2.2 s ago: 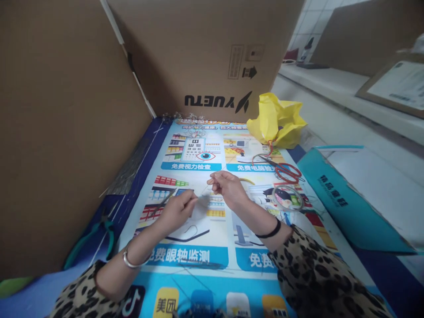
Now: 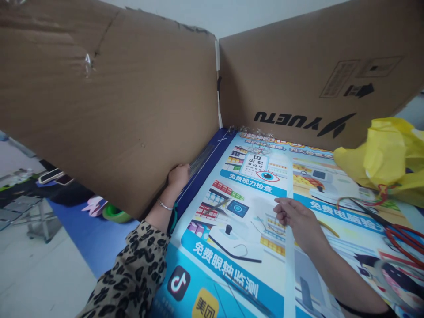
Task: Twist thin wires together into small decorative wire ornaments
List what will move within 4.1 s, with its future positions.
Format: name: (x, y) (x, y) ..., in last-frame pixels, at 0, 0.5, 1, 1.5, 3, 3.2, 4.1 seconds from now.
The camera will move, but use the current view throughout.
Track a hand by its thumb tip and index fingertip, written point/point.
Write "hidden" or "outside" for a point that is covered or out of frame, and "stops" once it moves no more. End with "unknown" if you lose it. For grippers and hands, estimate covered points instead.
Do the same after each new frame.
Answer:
bunch of long thin silver wires: hidden hidden hidden hidden (244, 149) (264, 149) (264, 173)
left hand: (185, 171)/(188, 171) (192, 175)/(189, 174) (185, 171)/(187, 173) (186, 172)/(186, 172) (244, 186)/(240, 189) (257, 184)/(253, 184) (257, 205)/(255, 206)
right hand: (280, 199)/(277, 201) (281, 200)/(276, 202) (281, 201)/(277, 201) (281, 200)/(276, 202) (276, 202)/(272, 204) (280, 200)/(275, 201) (267, 196)/(261, 194)

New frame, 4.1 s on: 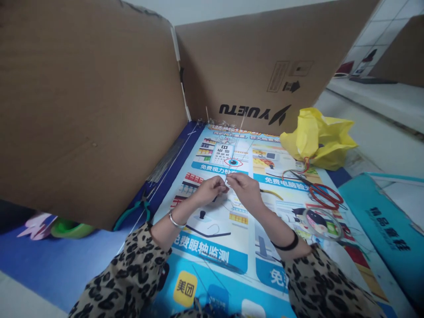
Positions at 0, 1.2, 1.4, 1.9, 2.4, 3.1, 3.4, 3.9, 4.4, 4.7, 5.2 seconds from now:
bunch of long thin silver wires: (227, 159) (220, 164) (222, 165) (225, 165) (228, 166) (233, 167) (237, 162) (246, 167) (246, 158) (258, 164) (259, 163)
left hand: (224, 188)/(223, 189) (224, 189)/(223, 192) (225, 189)/(222, 193) (225, 188)/(224, 192) (225, 187)/(223, 192) (226, 189)/(226, 192) (229, 184)/(230, 190) (235, 191)/(235, 194) (234, 189)/(232, 195) (240, 199)/(239, 204) (240, 196)/(241, 199)
right hand: (230, 178)/(226, 177) (220, 181)/(218, 184) (220, 181)/(219, 183) (221, 181)/(219, 181) (221, 180)/(220, 183) (223, 180)/(223, 184) (226, 173)/(228, 176) (239, 182)/(234, 181) (236, 167)/(236, 173) (259, 156)/(257, 159) (258, 156)/(257, 159)

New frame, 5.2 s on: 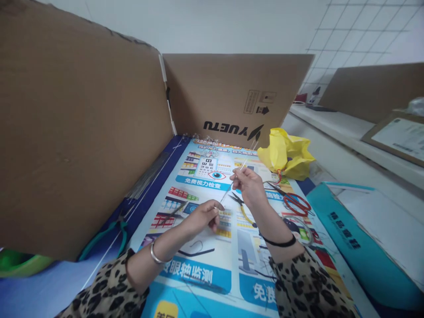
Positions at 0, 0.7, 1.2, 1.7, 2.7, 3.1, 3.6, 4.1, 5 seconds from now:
bunch of long thin silver wires: (238, 176) (232, 181) (230, 183) (220, 186) (227, 180) (227, 179) (230, 178) (226, 181) (219, 183)
left hand: (222, 209)/(223, 211) (215, 202)/(219, 210) (217, 205)/(219, 211) (212, 202)/(216, 209) (206, 197)/(209, 202) (206, 196)/(208, 200) (208, 194)/(209, 199) (206, 194)/(206, 198) (200, 191)/(205, 196)
right hand: (236, 170)/(236, 172) (233, 172)/(233, 175) (229, 175)/(229, 178) (220, 180)/(221, 183) (227, 176)/(226, 180) (228, 177)/(228, 181) (230, 176)/(228, 180) (228, 181)/(230, 180) (223, 185)/(223, 189)

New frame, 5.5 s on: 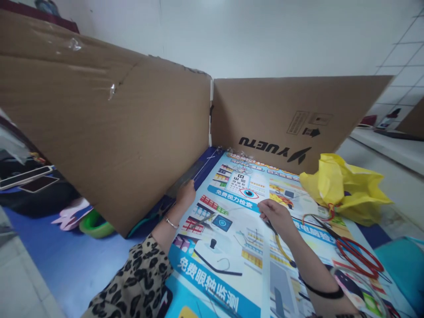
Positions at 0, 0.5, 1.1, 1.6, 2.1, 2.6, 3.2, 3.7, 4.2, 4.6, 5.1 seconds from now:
bunch of long thin silver wires: (262, 205) (262, 209) (256, 207) (255, 201) (254, 175) (258, 173) (274, 177) (264, 175) (262, 177) (260, 177) (245, 209)
left hand: (192, 185)/(194, 185) (193, 190)/(193, 190) (241, 212)/(243, 219) (244, 214)/(245, 221) (238, 202)/(241, 202) (242, 205)/(245, 204) (249, 214)/(251, 213) (244, 208)/(247, 208) (243, 206)/(247, 209) (242, 204)/(246, 208) (242, 211)/(245, 214)
right hand: (259, 203)/(259, 208) (259, 204)/(259, 209) (255, 206)/(255, 211) (257, 205)/(257, 210) (291, 216)/(290, 219) (312, 262)/(311, 268) outside/(289, 291) (311, 301)/(312, 304) (291, 305)/(291, 299) outside/(220, 298) (228, 298)/(223, 289)

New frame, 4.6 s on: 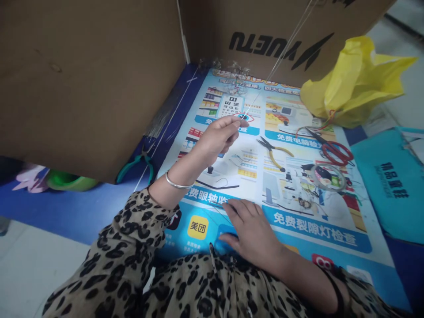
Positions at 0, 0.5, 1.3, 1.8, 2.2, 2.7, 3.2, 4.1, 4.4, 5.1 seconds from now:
bunch of long thin silver wires: (275, 69) (245, 129) (251, 148) (252, 149) (254, 147) stops
left hand: (243, 122)/(248, 126) (242, 132)/(245, 135) (251, 149)/(250, 157) (252, 150)/(249, 157) (256, 148)/(250, 155) (254, 151)/(249, 158) (254, 152)/(250, 157) (254, 150)/(247, 158) (255, 149)/(249, 157) (253, 151)/(251, 156)
right hand: (221, 236)/(223, 206) (231, 205)/(225, 200) (268, 134)/(263, 138) (263, 136)/(258, 140) (257, 142)/(257, 141) (256, 143)/(258, 144) (259, 141)/(260, 142) (255, 143)/(256, 145) (259, 141)/(261, 143) (259, 140)/(260, 144)

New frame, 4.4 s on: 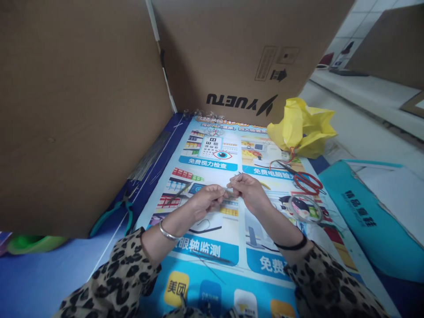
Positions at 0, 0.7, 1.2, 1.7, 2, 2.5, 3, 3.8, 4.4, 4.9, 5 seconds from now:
red-handled scissors: (299, 178) (299, 178) (299, 178) (299, 178) (299, 178) (298, 176) (303, 176) (248, 204) (240, 206) stops
bunch of long thin silver wires: (229, 188) (229, 188) (228, 189) (229, 178) (225, 179) (228, 176) (226, 177) (223, 178) (226, 186) stops
left hand: (228, 190)/(225, 197) (226, 191)/(227, 196) (226, 190)/(229, 196) (222, 187)/(223, 190) (219, 186)/(221, 187) (221, 186)/(222, 188) (220, 187)/(222, 188) (220, 186)/(219, 190) (223, 191)/(224, 196) stops
right hand: (231, 182)/(234, 182) (231, 181)/(234, 183) (231, 181)/(234, 182) (260, 177)/(258, 180) (311, 174)/(309, 180) (307, 182)/(301, 175) (306, 180)/(303, 173) (237, 204)/(243, 204) (226, 205)/(234, 209) stops

